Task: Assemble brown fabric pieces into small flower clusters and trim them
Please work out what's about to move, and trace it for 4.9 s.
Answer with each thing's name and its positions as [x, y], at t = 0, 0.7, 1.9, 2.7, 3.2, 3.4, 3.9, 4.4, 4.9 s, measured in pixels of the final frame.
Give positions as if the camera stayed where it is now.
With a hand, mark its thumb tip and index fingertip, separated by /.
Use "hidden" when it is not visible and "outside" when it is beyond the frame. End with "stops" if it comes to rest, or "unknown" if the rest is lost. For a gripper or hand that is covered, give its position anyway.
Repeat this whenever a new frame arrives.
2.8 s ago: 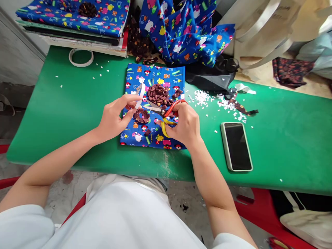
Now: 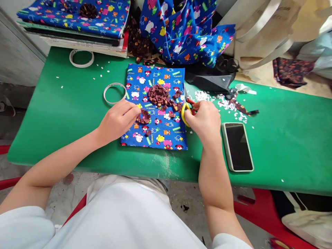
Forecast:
left hand: [137, 115]/[140, 115] [144, 129]/[146, 130] [146, 128]/[144, 129] [146, 129]/[145, 129] [147, 129]/[145, 125] [148, 129]/[144, 131] [146, 127]/[143, 130] [145, 130]/[143, 132] [145, 131]/[144, 133]
right hand: [188, 111]/[191, 109] [173, 115]/[174, 118] [147, 128]/[150, 127] [146, 129]/[149, 129] [146, 131]/[154, 129] [145, 131]/[155, 130] [144, 133]/[151, 129] [147, 130]/[148, 133] [149, 131]/[149, 133]

